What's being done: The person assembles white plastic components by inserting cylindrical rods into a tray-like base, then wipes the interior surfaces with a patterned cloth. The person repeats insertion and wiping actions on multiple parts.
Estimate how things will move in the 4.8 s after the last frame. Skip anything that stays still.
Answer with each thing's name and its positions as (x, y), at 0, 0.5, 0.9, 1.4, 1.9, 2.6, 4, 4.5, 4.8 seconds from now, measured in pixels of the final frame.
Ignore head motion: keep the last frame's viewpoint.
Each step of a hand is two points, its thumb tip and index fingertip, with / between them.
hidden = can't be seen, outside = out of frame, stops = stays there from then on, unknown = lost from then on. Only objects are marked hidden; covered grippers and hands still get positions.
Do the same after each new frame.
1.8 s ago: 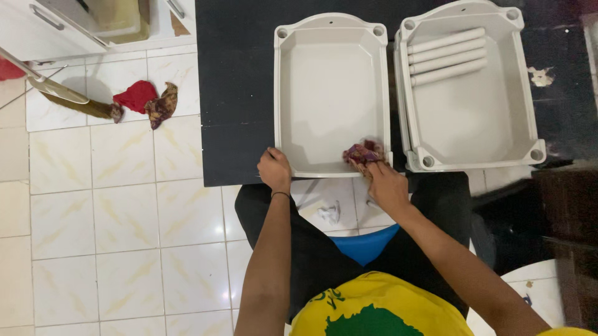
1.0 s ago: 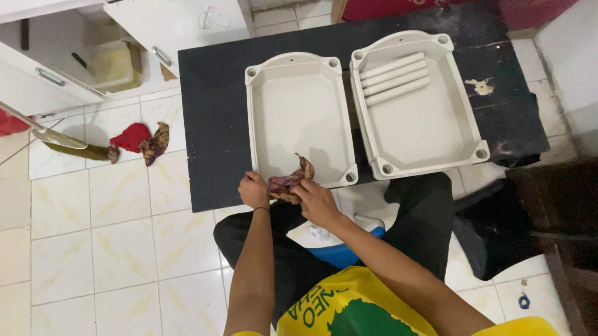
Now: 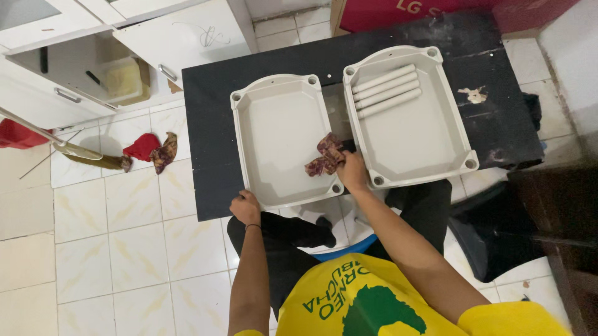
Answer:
patterned maroon cloth: (326, 156) (345, 155) (346, 163) stops
white plastic rod: (390, 104) (390, 104) (390, 104) (390, 104) (390, 104) (382, 106) (350, 148) (335, 180) (336, 182)
left hand: (243, 190)/(249, 198) (242, 190)/(250, 198) (241, 190)/(249, 198) (242, 184)/(232, 184) (330, 145)/(328, 134) (350, 130)/(353, 123) (329, 178)/(327, 172) (326, 193)/(326, 184) (329, 195)/(327, 184)
right hand: (342, 163)/(342, 153) (343, 163)/(351, 159) (330, 162)/(339, 153) (336, 180)/(335, 168) (365, 151)/(364, 140) (364, 140)/(367, 129) (340, 165)/(341, 153) (330, 193)/(330, 179) (330, 194)/(328, 168)

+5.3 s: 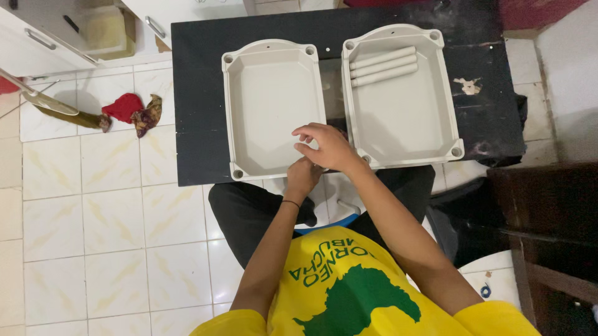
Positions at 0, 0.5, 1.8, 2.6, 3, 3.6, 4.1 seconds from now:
left hand: (322, 168)/(320, 162) (318, 170)/(314, 165) (348, 167)/(341, 141) (347, 163)/(341, 141) (349, 160)/(340, 137) (344, 164)/(336, 141) (304, 129)/(302, 145)
right hand: (297, 147)/(295, 135) (301, 151)/(305, 138) (298, 141)/(304, 140) (302, 138)/(304, 137) (301, 140)/(306, 140) (303, 140)/(305, 137) (339, 162)/(338, 155)

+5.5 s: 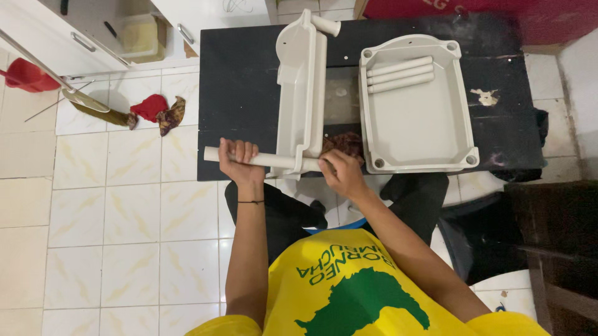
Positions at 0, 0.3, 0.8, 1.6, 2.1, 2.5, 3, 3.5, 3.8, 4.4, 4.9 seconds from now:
white plastic tray with feet: (301, 95) (302, 93) (301, 93) (295, 93) (301, 89) (312, 90) (304, 100) (290, 110) (284, 104) (286, 103) (290, 105)
white plastic rod: (250, 158) (258, 159) (253, 159) (253, 164) (264, 155) (283, 152) (279, 155) (245, 154) (230, 146) (226, 137) (224, 142)
left hand: (221, 139)/(231, 154) (234, 136)/(248, 156) (228, 139)/(240, 154) (241, 148)/(246, 166) (251, 140)/(254, 154) (271, 136)/(269, 151) (297, 149)/(279, 142) (289, 164)/(265, 163) (274, 160)/(257, 161) (256, 150)/(241, 146) (251, 146)/(242, 146)
right hand: (322, 159)/(327, 163) (337, 144)/(336, 157) (331, 146)/(332, 158) (329, 146)/(331, 157) (334, 142)/(332, 152) (333, 103)/(341, 96) (330, 113)/(331, 106) (308, 137)/(306, 136) (351, 98)/(374, 85) (347, 128)/(361, 105) (347, 139)/(361, 115)

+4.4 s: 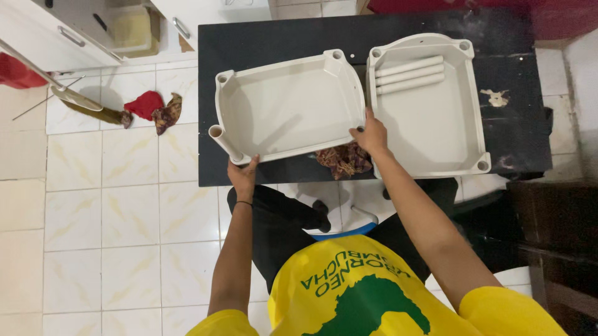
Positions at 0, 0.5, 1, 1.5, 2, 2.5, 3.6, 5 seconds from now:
white plastic rod: (410, 84) (410, 84) (410, 84) (410, 84) (407, 81) (414, 104) (375, 147) hidden
left hand: (258, 154)/(242, 151) (252, 150)/(243, 149) (313, 155)/(313, 158) (365, 119)/(354, 102) (369, 115)/(358, 95) (359, 121)/(359, 115) (361, 158)/(358, 153) (339, 155)/(335, 147)
right hand: (351, 131)/(366, 107) (351, 142)/(366, 118) (367, 154)/(374, 138) (380, 131)/(384, 113) (382, 110)/(381, 85) (390, 118)/(387, 101) (382, 170)/(384, 149) (361, 134)/(360, 126)

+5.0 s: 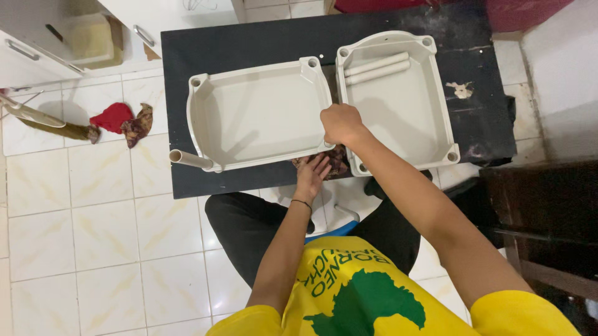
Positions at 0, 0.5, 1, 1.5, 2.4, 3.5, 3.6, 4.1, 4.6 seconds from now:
white plastic tray with feet: (261, 115) (244, 104) (238, 75) (262, 86) (267, 85) (265, 85) (269, 84) stops
white plastic rod: (192, 161) (144, 55) (206, 27) outside outside outside stops
white plastic rod: hidden (324, 97) (320, 90) (329, 145) (347, 144) stops
left hand: (316, 157)/(312, 149) (303, 149)/(282, 139) (263, 127)/(258, 120) (258, 132)/(257, 143) (266, 147)/(263, 124) (257, 129)/(256, 122) (261, 127)/(256, 121) (261, 127)/(252, 120) (268, 129)/(256, 120)
right hand: (335, 136)/(333, 128) (316, 65)/(319, 65) (334, 51)/(335, 58) (358, 123)/(355, 131) (315, 157)/(336, 149) (332, 159)/(332, 153) (329, 157)/(328, 149) stops

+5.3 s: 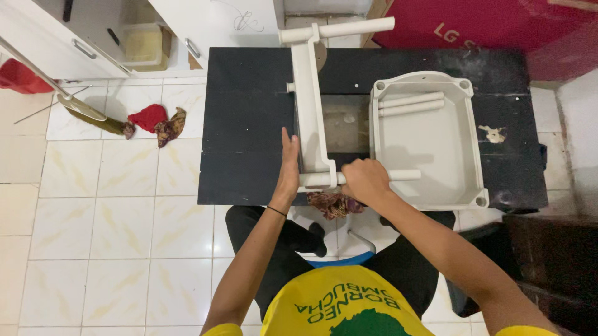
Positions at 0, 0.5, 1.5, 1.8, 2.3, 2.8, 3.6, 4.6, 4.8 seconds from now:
patterned maroon cloth: (335, 203) (335, 203) (335, 203) (335, 203) (335, 203) (335, 203) (357, 203) (372, 165) (372, 165)
white plastic tray with feet: (309, 106) (311, 106) (307, 111) (318, 106) (299, 106) (297, 117) (297, 122) stops
white plastic rod: (356, 27) (359, 31) (354, 36) (380, 35) (349, 25) (281, 30) (248, 51) stops
white plastic rod: (378, 176) (381, 178) (378, 183) (381, 187) (353, 179) (288, 170) (250, 179) (240, 179) (240, 179)
left hand: (294, 139)/(283, 130) (305, 141)/(283, 130) (331, 170)/(306, 135) (337, 186)/(297, 161) (306, 175)/(272, 159) (275, 175)/(251, 168) (268, 179)/(259, 175) (351, 174)/(349, 165) (363, 147)/(355, 132)
right hand: (350, 186)/(353, 179) (344, 180)/(347, 173) (342, 187)/(347, 180) (340, 181)/(340, 168) (325, 213)/(319, 205) (326, 199)/(326, 181) (347, 208)/(345, 193) (380, 162)/(379, 152) (385, 154)/(390, 138)

